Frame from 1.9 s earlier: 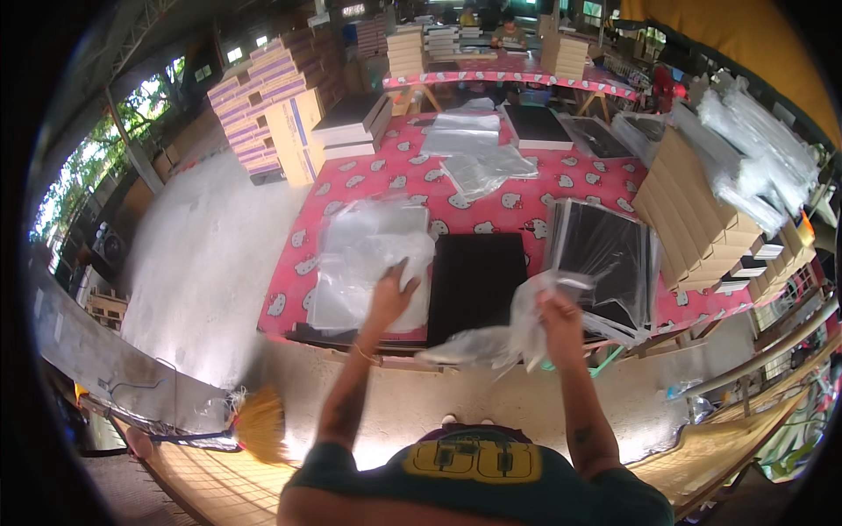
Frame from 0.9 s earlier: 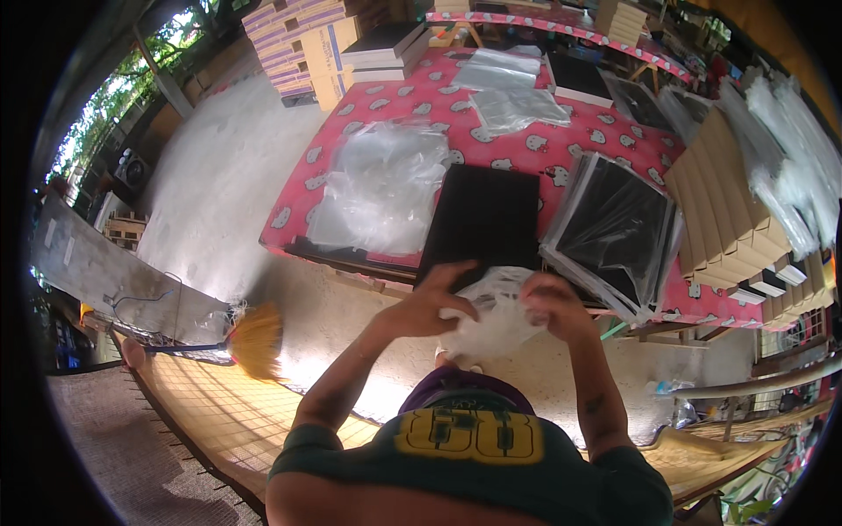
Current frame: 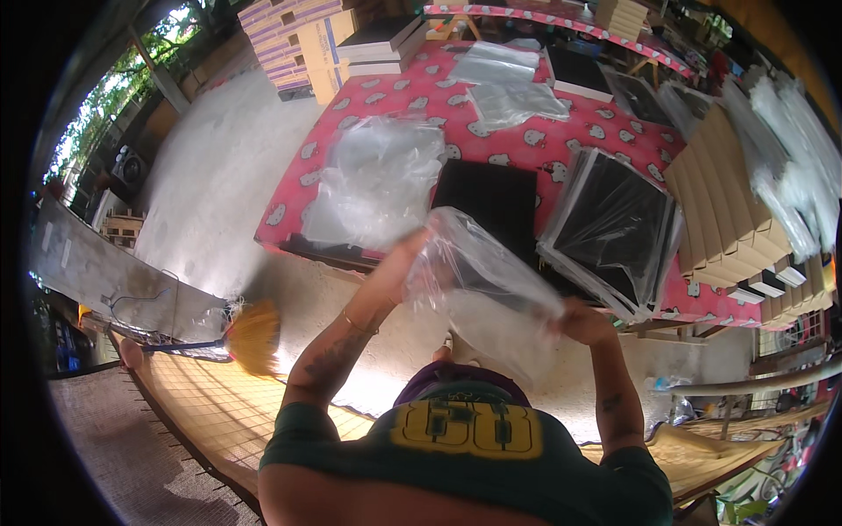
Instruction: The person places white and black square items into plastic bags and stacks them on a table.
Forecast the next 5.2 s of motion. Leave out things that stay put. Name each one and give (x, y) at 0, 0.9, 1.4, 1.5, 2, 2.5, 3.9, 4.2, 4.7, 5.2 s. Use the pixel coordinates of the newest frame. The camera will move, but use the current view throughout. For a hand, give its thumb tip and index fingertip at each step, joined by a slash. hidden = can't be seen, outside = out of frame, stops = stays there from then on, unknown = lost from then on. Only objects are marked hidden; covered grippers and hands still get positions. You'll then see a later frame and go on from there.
clear plastic bag: (487, 287) (464, 315) (463, 294) (468, 246) (480, 177) (587, 137) (632, 229) stops
black and white board: (483, 224) (476, 236) (459, 262) (473, 245) (479, 180) (587, 138) (631, 229) stops
clear plastic bag: (376, 187) (376, 187) (376, 187) (376, 187) (376, 187) (376, 187) (493, 251) (500, 266) (508, 261) (513, 261)
left hand: (441, 240)/(456, 260) (409, 302)/(409, 281) (350, 264)/(369, 243) (332, 218)/(358, 196) (402, 242)/(408, 240) (508, 189)/(513, 197) (474, 213)/(463, 229) (496, 229)/(482, 233) (451, 224)/(448, 221) (458, 246)/(455, 234)
right hand: (557, 314)/(543, 312) (525, 329)/(527, 303) (581, 299)/(575, 261) (602, 255)/(581, 224) (531, 254)/(526, 253) (626, 241)/(620, 239) (537, 250)/(530, 247) (531, 250)/(521, 244) (574, 254)/(557, 247) (562, 274)/(576, 275)

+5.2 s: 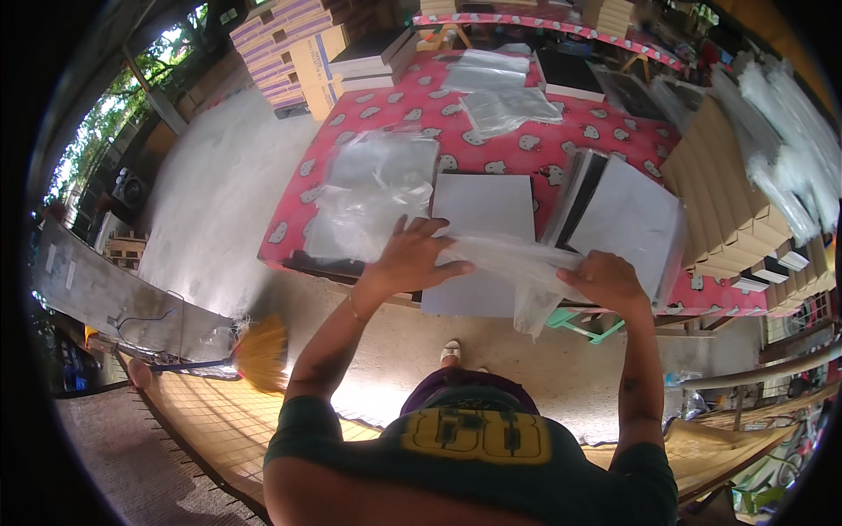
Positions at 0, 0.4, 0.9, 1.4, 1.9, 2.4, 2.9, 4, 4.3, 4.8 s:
clear plastic bag: (513, 267) (503, 287) (506, 276) (506, 280) (505, 286) (476, 325) (475, 313) (484, 158) (485, 192) (503, 179)
black and white board: (480, 234) (480, 234) (480, 234) (480, 234) (480, 234) (487, 239) (473, 240) (482, 167) (487, 192) (504, 178)
left hand: (459, 254)/(455, 243) (473, 236)/(467, 247) (437, 255)/(444, 266) (408, 264)/(438, 257) (420, 286)/(434, 283) (416, 319)/(420, 306) (403, 310)/(406, 290) (375, 157)/(383, 142) (398, 221)/(403, 212) (430, 249)/(431, 251)
right hand: (564, 276)/(578, 277) (548, 290)/(545, 268) (592, 253)/(561, 261) (583, 265)/(562, 273) (560, 295)/(546, 297) (534, 332)/(534, 307) (548, 325)/(551, 297) (602, 179)/(596, 163) (578, 236)/(575, 222) (554, 256)/(550, 260)

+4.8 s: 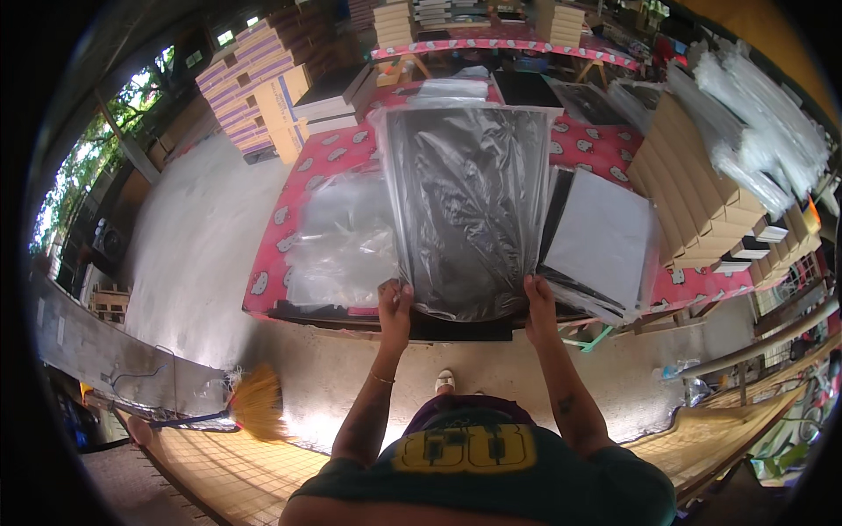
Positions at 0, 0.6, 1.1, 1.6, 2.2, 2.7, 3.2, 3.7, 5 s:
clear plastic bag: (467, 213) (612, 213) (589, 238) stops
black and white board: (467, 213) (616, 209) (588, 238) stops
clear plastic bag: hidden hidden (349, 256) (428, 251) (464, 279) (505, 275) (490, 307) (472, 320) (508, 330)
clear plastic bag: hidden hidden hidden hidden hidden (369, 267) (348, 246) stops
left hand: (407, 289)/(407, 291) (512, 271)/(514, 278) (321, 252)/(306, 243) (459, 286)/(466, 275) (425, 290)/(408, 259) (295, 236)/(295, 234) (440, 266)/(439, 260) (461, 281)/(456, 283) (437, 326)/(442, 316)
right hand: (528, 278)/(524, 282) (636, 291)/(633, 290) (637, 290)/(641, 290) (478, 285)/(491, 250) (503, 290)/(517, 264) (555, 252)/(548, 250) (513, 273)/(509, 270) (495, 295)/(496, 289) (569, 286)/(552, 291)

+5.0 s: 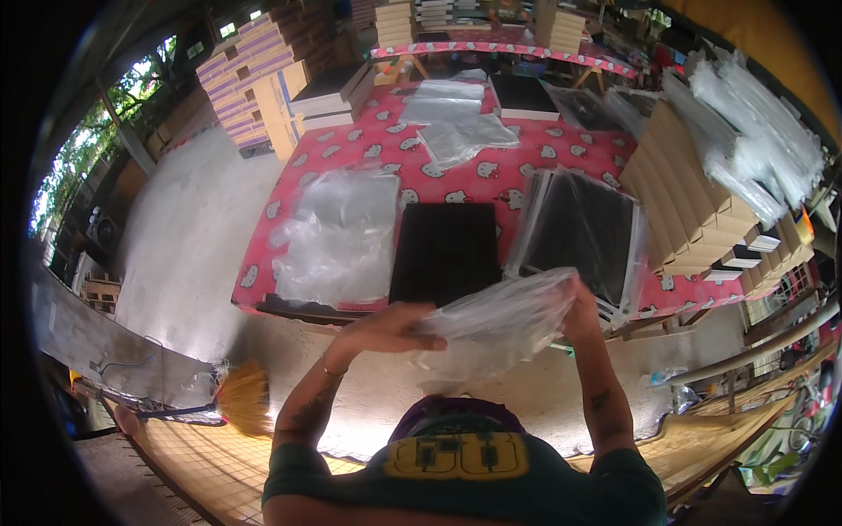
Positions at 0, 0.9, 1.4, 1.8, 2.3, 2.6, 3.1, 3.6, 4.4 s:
clear plastic bag: (497, 329) (450, 327) (447, 346) (435, 295) (437, 225) (449, 195) (460, 150) (593, 221) (601, 239)
black and white board: (445, 260) (445, 260) (445, 269) (430, 273) (436, 224) (446, 194) (457, 152) (591, 222) (599, 239)
clear plastic bag: (335, 241) (335, 241) (335, 241) (335, 241) (335, 241) (335, 241) (335, 241) (328, 248) (465, 272)
left hand: (426, 321)/(432, 312) (381, 316)/(395, 306) (389, 340)/(388, 324) (309, 289)/(334, 271) (372, 278)/(375, 272) (377, 238)/(377, 229) (417, 201)/(419, 199) (356, 262)/(354, 242) (433, 236)/(424, 252)
right hand: (561, 287)/(543, 292) (524, 341)/(514, 333) (508, 342)/(507, 322) (575, 272)/(550, 249) (501, 260)/(497, 256) (510, 256)/(506, 253) (544, 234)/(534, 226) (622, 267)/(621, 266) (511, 227)/(500, 226)

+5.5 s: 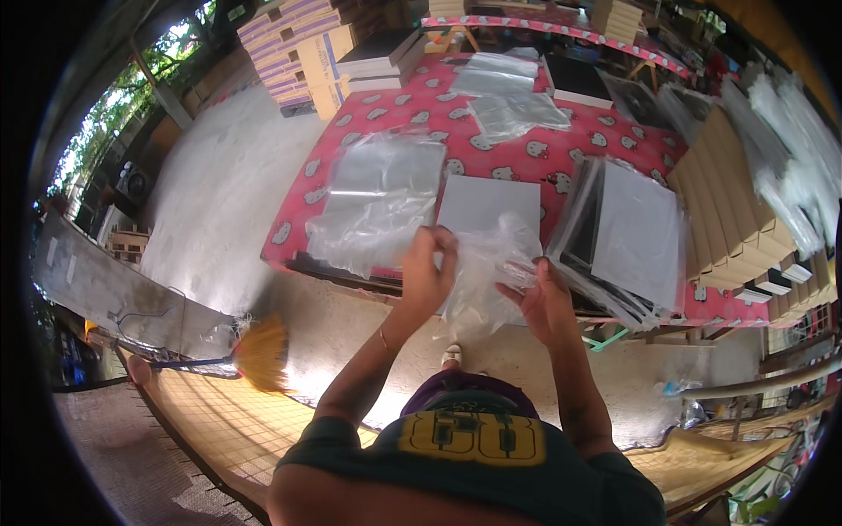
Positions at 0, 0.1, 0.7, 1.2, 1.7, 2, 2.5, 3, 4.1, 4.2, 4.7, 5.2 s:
clear plastic bag: (489, 274) (508, 281) (524, 280) (582, 307) (523, 289) (535, 278) (483, 262) (487, 296) (481, 260) (473, 211) (478, 188) (576, 195)
black and white board: (487, 237) (487, 237) (487, 237) (487, 237) (487, 237) (487, 237) (487, 237) (487, 237) (474, 251) (473, 211) (478, 192) (576, 193)
left hand: (450, 245)/(451, 246) (442, 267)/(451, 263) (434, 257)/(440, 249) (458, 294)/(450, 295) (421, 256)/(448, 266) (398, 284)/(440, 255) (408, 239)/(449, 208) (407, 284)/(421, 272) (349, 245)/(363, 209) (362, 216)/(369, 190) (414, 268)/(415, 268) (495, 259)/(498, 253)
right hand: (548, 255)/(535, 257) (565, 253)/(547, 252) (553, 306)/(557, 289) (604, 264)/(575, 266) (542, 306)/(529, 314) (600, 257)/(587, 258) (538, 295)/(524, 296) (559, 310)/(542, 291) (592, 276)/(578, 242) (581, 242)/(570, 221) (534, 274)/(531, 269) (624, 273)/(629, 260)

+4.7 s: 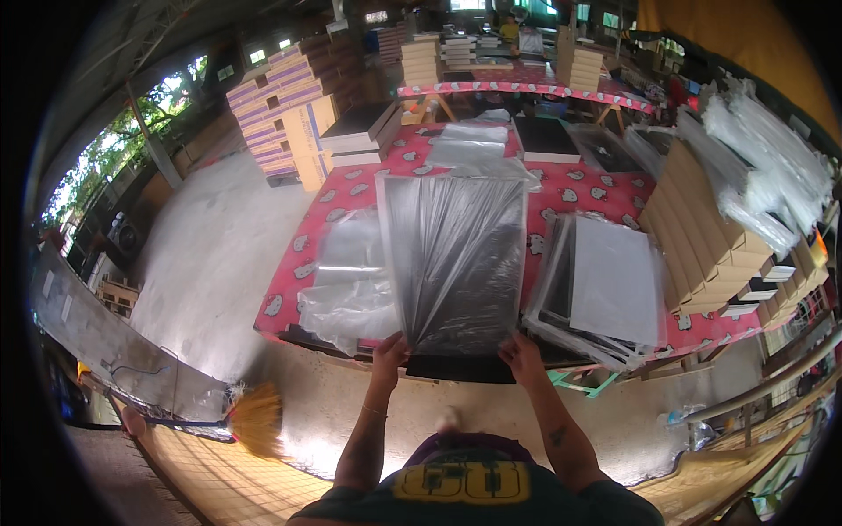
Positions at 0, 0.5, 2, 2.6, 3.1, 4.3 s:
clear plastic bag: (455, 260) (545, 257) (595, 282) stops
black and white board: (457, 263) (547, 254) (595, 282) stops
clear plastic bag: hidden (362, 302) (473, 294) (462, 320) (557, 338) (497, 357)
clear plastic bag: hidden hidden hidden hidden (342, 287) (366, 279)
left hand: (402, 339)/(403, 338) (476, 325)/(478, 319) (479, 333)/(478, 318) (492, 338)/(492, 328) (277, 287)/(277, 284) (440, 354)/(445, 350)
right hand: (516, 334)/(513, 330) (602, 320)/(606, 307) (515, 323)/(510, 323) (512, 333)/(502, 332) (638, 323)/(627, 313) (539, 344)/(528, 331)

